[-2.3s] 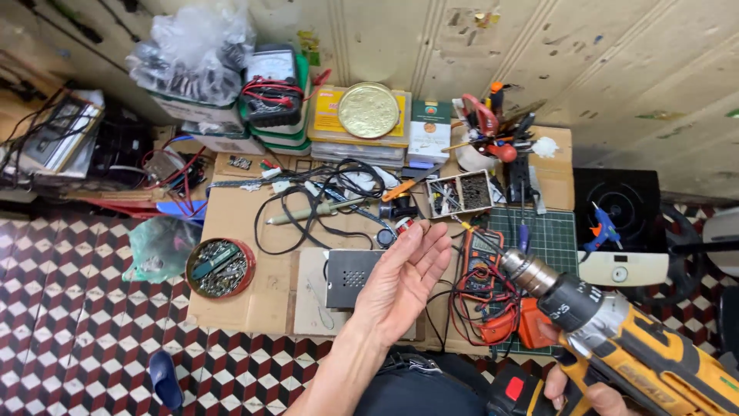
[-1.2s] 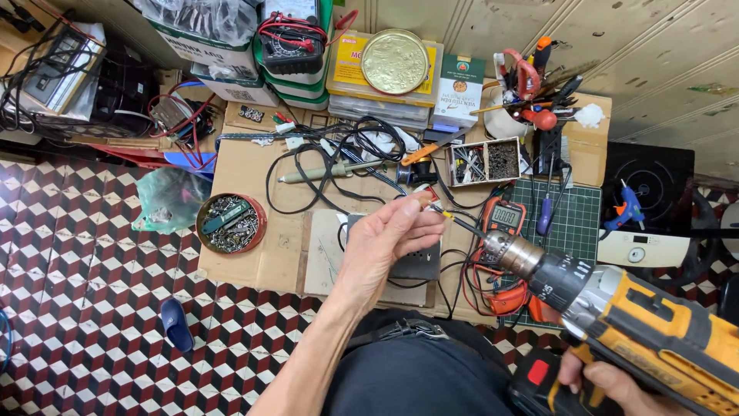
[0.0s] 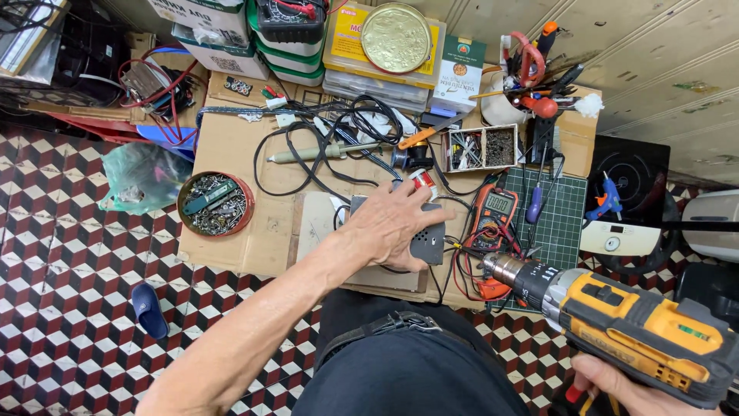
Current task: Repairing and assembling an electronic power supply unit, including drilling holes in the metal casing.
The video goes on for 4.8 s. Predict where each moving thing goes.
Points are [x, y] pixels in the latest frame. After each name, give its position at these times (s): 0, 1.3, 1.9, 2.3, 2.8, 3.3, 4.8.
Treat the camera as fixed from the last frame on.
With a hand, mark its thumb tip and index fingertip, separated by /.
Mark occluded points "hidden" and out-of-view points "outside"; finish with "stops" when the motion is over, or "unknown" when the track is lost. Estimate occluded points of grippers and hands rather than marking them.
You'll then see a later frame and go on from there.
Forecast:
yellow and black cordless drill: [618, 321] [596, 329] [580, 314] [555, 262] [554, 258] [558, 259] hidden
left hand: [419, 271]/[450, 214] [445, 267]/[445, 233] [444, 268]/[447, 232] [441, 270]/[452, 235] [443, 265]/[451, 233] [399, 269]/[411, 184] [281, 266]/[265, 247]
right hand: [584, 363]/[595, 330] [561, 367]/[575, 338] [543, 358]/[547, 312] [523, 322]/[514, 275] [522, 309]/[512, 261] [522, 311]/[517, 269] unknown

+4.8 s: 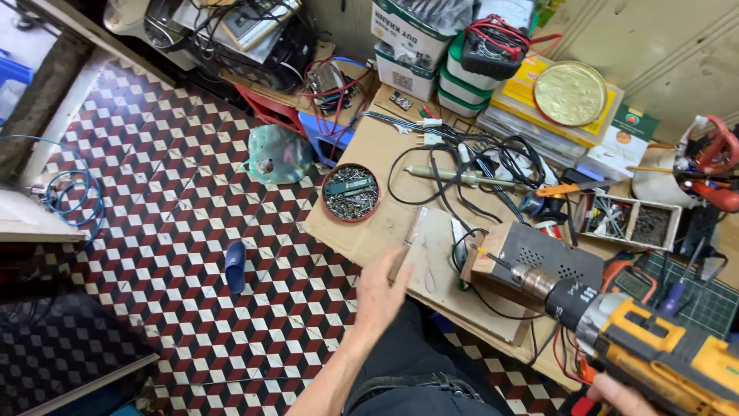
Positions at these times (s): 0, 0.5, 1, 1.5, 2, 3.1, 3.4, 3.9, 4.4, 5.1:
yellow and black cordless drill: hidden hidden [426, 337] [429, 342] [423, 365] [423, 340] [417, 329] [412, 299] [405, 267] [389, 301]
round red tin of screws: [351, 193] [364, 200] [332, 217] [349, 214] stops
flat green plastic case: [349, 186] [349, 186] [349, 186] [349, 186] [349, 186] [349, 186] [349, 186] [349, 186] [350, 217] [352, 208]
twisted blue and black wires: [395, 121] [395, 121] [395, 121] [395, 121] [395, 121] [406, 104] [388, 119] [373, 79] stops
pale green soldering iron with black cord: [448, 176] [448, 176] [448, 176] [448, 176] [452, 180] [476, 160] stops
left hand: [408, 271]/[398, 248] [336, 213]/[332, 201] [307, 220]/[315, 204] [324, 209]/[336, 195] [416, 183]/[425, 167] [403, 131]/[408, 117] [391, 153]/[398, 142] [370, 154]/[376, 150] [336, 222]/[348, 209] [342, 205]/[345, 200]

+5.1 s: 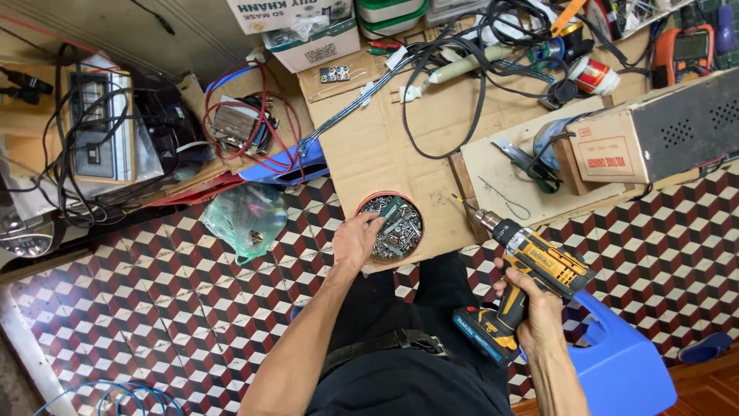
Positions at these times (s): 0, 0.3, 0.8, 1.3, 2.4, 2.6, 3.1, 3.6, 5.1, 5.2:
yellow and black cordless drill: [536, 261] [534, 262] [546, 253] [544, 242] [507, 187] stops
round red tin of screws: [391, 228] [391, 228] [391, 228] [387, 216] [385, 189] stops
flat green plastic case: [388, 213] [380, 201] [375, 91] [357, 102] stops
left hand: [380, 220]/[375, 214] [378, 202]/[374, 198] [361, 100]/[359, 85] [355, 210]/[353, 196] [387, 206]/[391, 166] [381, 209]/[387, 178] [368, 217]/[378, 195] [386, 204]/[381, 181] [382, 184]/[374, 169] [381, 184]/[374, 170]
right hand: [509, 272]/[510, 258] [509, 271]/[511, 254] [517, 264]/[519, 245] [520, 249]/[520, 234] [483, 203]/[487, 220] stops

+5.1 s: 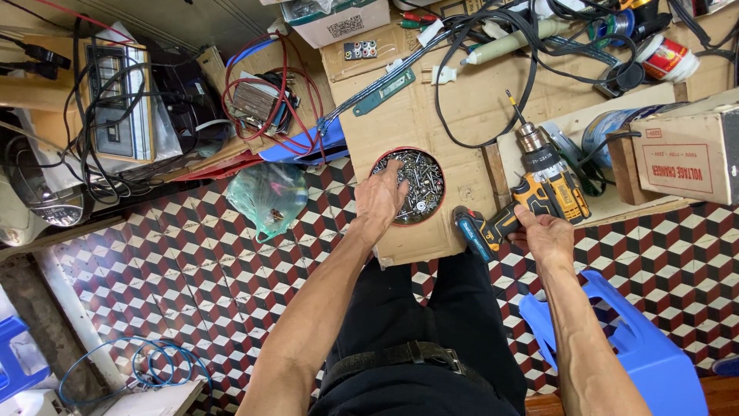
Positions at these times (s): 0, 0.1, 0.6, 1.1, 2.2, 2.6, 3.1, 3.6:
yellow and black cordless drill: [547, 188] [547, 188] [547, 187] [550, 187] [550, 185] [550, 187] [546, 191] [565, 187]
left hand: [406, 182]/[398, 166] [406, 182]/[398, 167] [406, 182]/[399, 167] [406, 191]/[412, 175] [402, 174]/[400, 167] [399, 169]/[402, 167] [403, 169]/[401, 170] [394, 168]/[409, 168]
right hand: [519, 206]/[519, 223] [519, 206]/[519, 222] [519, 207]/[519, 223] [520, 207]/[519, 222] [521, 205]/[520, 221] [520, 205]/[519, 223] [507, 208]/[516, 220] [525, 217]/[539, 222]

